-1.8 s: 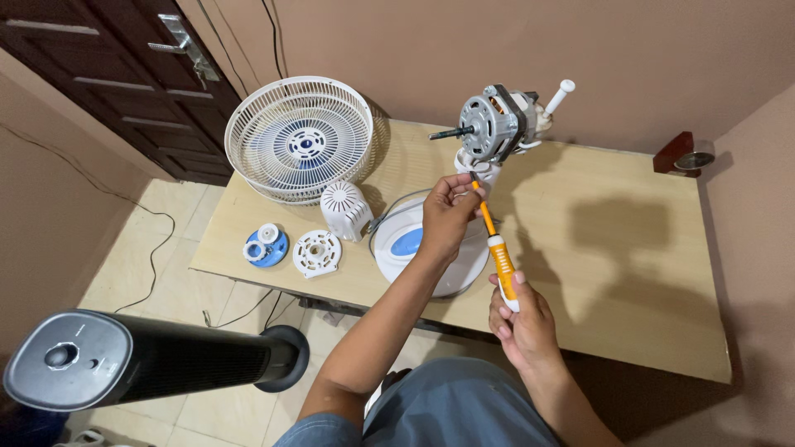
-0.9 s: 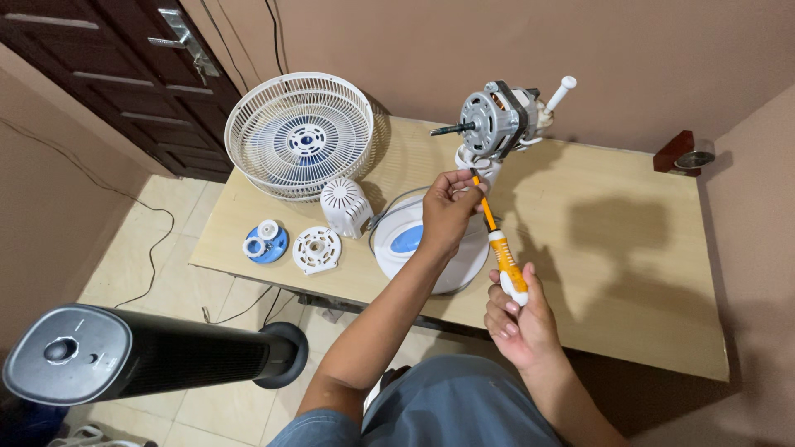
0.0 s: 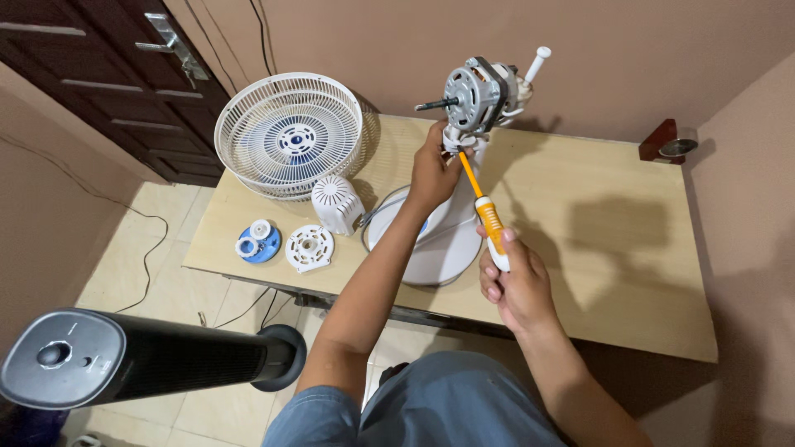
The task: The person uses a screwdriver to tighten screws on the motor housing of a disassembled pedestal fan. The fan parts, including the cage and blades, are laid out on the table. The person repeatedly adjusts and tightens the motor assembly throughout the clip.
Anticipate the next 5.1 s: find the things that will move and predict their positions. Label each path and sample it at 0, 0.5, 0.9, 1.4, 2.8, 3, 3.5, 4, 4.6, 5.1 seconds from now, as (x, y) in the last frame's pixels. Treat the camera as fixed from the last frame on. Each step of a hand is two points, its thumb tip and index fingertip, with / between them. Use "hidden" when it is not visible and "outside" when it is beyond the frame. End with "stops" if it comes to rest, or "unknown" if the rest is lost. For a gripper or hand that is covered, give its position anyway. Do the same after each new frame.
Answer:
left hand: (469, 152)/(456, 120) (467, 153)/(456, 122) (470, 154)/(458, 126) (471, 153)/(457, 124) (470, 154)/(454, 122) (464, 159)/(450, 126) (483, 197)/(482, 201) (482, 196)/(481, 200) (482, 200)/(485, 202) (483, 213)/(487, 201)
right hand: (511, 232)/(478, 234) (482, 246)/(497, 223) (531, 223)/(491, 235) (494, 238)/(507, 217) (494, 244)/(500, 216) (497, 244)/(497, 215) (482, 249)/(491, 219) (516, 248)/(484, 256) (487, 255)/(507, 245) (517, 251)/(498, 249)

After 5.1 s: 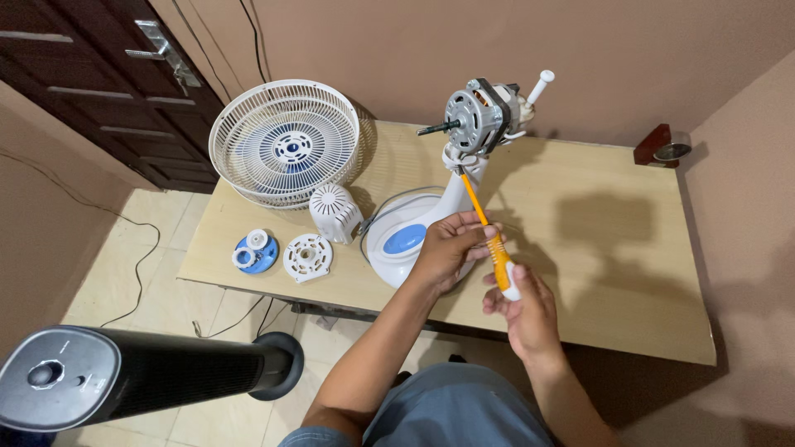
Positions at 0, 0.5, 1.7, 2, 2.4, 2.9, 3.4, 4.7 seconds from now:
left hand: (487, 230)/(490, 217) (497, 233)/(493, 223) (497, 240)/(491, 226) (490, 239)/(491, 219) (497, 240)/(489, 222) (486, 244)/(487, 217) (493, 241)/(486, 223) (454, 184)/(461, 173)
right hand: (522, 270)/(502, 265) (493, 279)/(514, 253) (496, 277)/(519, 264) (525, 268)/(505, 272) (490, 276)/(514, 263) (526, 263)/(501, 267) (497, 273)/(511, 257) (493, 269)/(508, 254)

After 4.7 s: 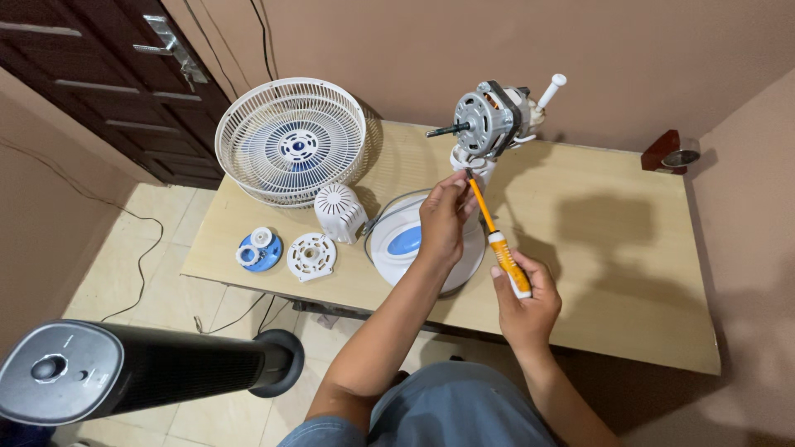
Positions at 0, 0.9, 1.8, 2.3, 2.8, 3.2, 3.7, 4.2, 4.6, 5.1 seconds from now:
orange and white screwdriver: (496, 238) (500, 244) (464, 273) (427, 289) (425, 291) (437, 287) (476, 279) (513, 270) (514, 245) (503, 236)
small metal screw: (468, 171) (470, 178) (385, 230) (259, 258) hidden hidden hidden hidden hidden hidden
left hand: (459, 184)/(467, 173) (465, 175)/(468, 178) (383, 239)/(383, 232) (263, 260)/(258, 259) (263, 276)/(263, 284) (350, 279)/(345, 268) (443, 226)/(448, 217) (475, 169)/(459, 141) (471, 163)/(468, 139) (445, 165)/(454, 150)
right hand: (497, 270)/(512, 255) (500, 275)/(515, 262) (480, 300)/(482, 283) (442, 309)/(443, 295) (439, 313)/(442, 297) (459, 306)/(450, 303) (498, 299)/(484, 292) (529, 289)/(518, 283) (530, 265)/(519, 260) (517, 254)/(507, 255)

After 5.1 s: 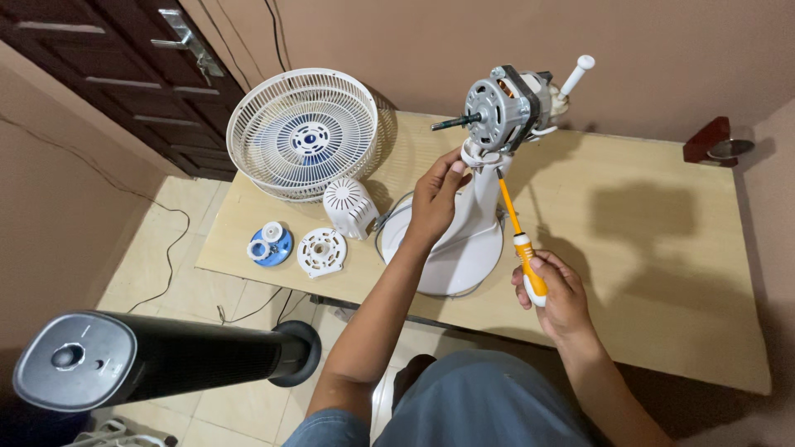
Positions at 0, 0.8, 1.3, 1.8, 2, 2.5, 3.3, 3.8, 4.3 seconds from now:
left hand: (458, 166)/(469, 150) (460, 168)/(471, 152) (474, 169)/(474, 155) (475, 168)/(476, 155) (475, 169)/(476, 155) (475, 169)/(475, 156) (474, 149)/(473, 138) (453, 133)/(455, 126) (465, 145)/(455, 143)
right hand: (536, 260)/(525, 261) (545, 256)/(524, 257) (557, 248)/(524, 247) (555, 248)/(530, 248) (553, 249)/(533, 254) (533, 259)/(544, 230) (569, 266)/(540, 244) (562, 266)/(540, 247) (559, 268)/(536, 253)

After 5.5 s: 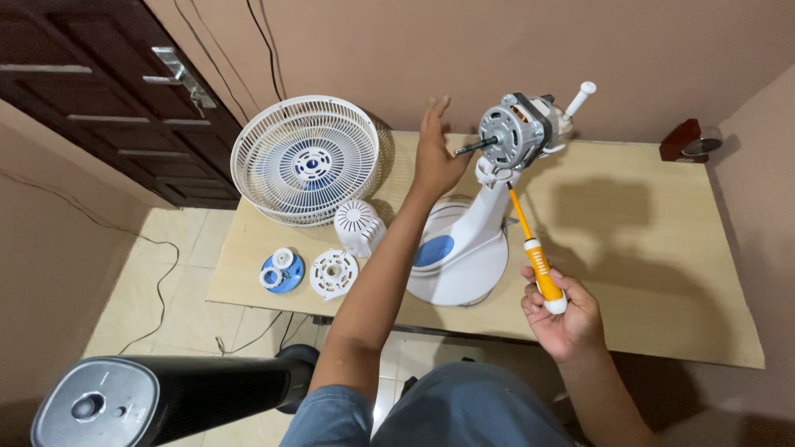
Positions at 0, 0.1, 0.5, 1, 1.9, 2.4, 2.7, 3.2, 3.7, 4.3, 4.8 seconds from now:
left hand: (467, 139)/(455, 129) (473, 152)/(471, 139) (476, 155)/(478, 150) (456, 173)/(451, 177) (546, 240)/(541, 236) (539, 243)/(541, 233) (537, 249)/(542, 232) (547, 251)/(539, 245) (539, 250)/(540, 233) (544, 252)/(536, 251) (537, 251)/(536, 233)
right hand: (558, 274)/(539, 265) (560, 276)/(539, 268) (558, 275)/(538, 270) (561, 274)/(540, 267) (542, 276)/(551, 247) (573, 280)/(529, 284) (541, 288)/(544, 281) (533, 289)/(552, 274) (565, 273)/(533, 287) (537, 287)/(550, 276) (578, 277)/(541, 284)

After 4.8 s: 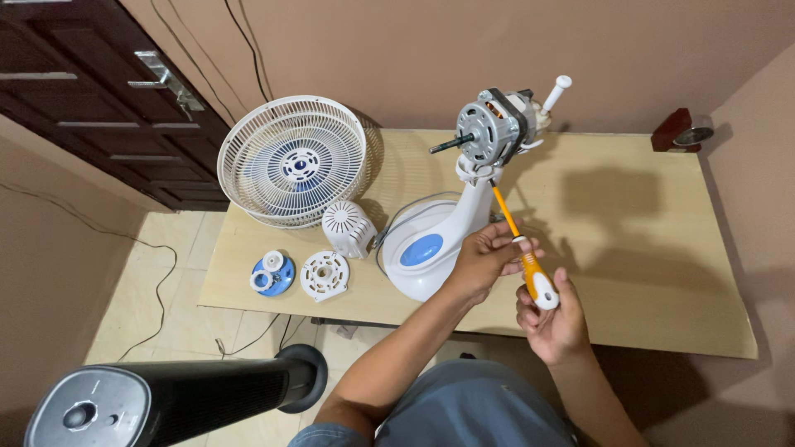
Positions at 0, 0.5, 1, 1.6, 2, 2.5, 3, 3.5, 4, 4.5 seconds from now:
left hand: (524, 244)/(524, 225) (531, 252)/(529, 229) (535, 245)/(532, 233) (524, 248)/(522, 215) (539, 246)/(537, 238) (527, 243)/(528, 225) (527, 242)/(529, 228) (529, 240)/(531, 225) (519, 239)/(521, 219) (527, 245)/(526, 224)
right hand: (565, 269)/(529, 277) (534, 276)/(538, 266) (530, 279)/(550, 262) (544, 277)/(528, 281) (538, 284)/(551, 261) (579, 271)/(532, 283) (527, 279)/(544, 273) (531, 282)/(548, 262) (560, 266)/(530, 276) (540, 273)/(539, 272)

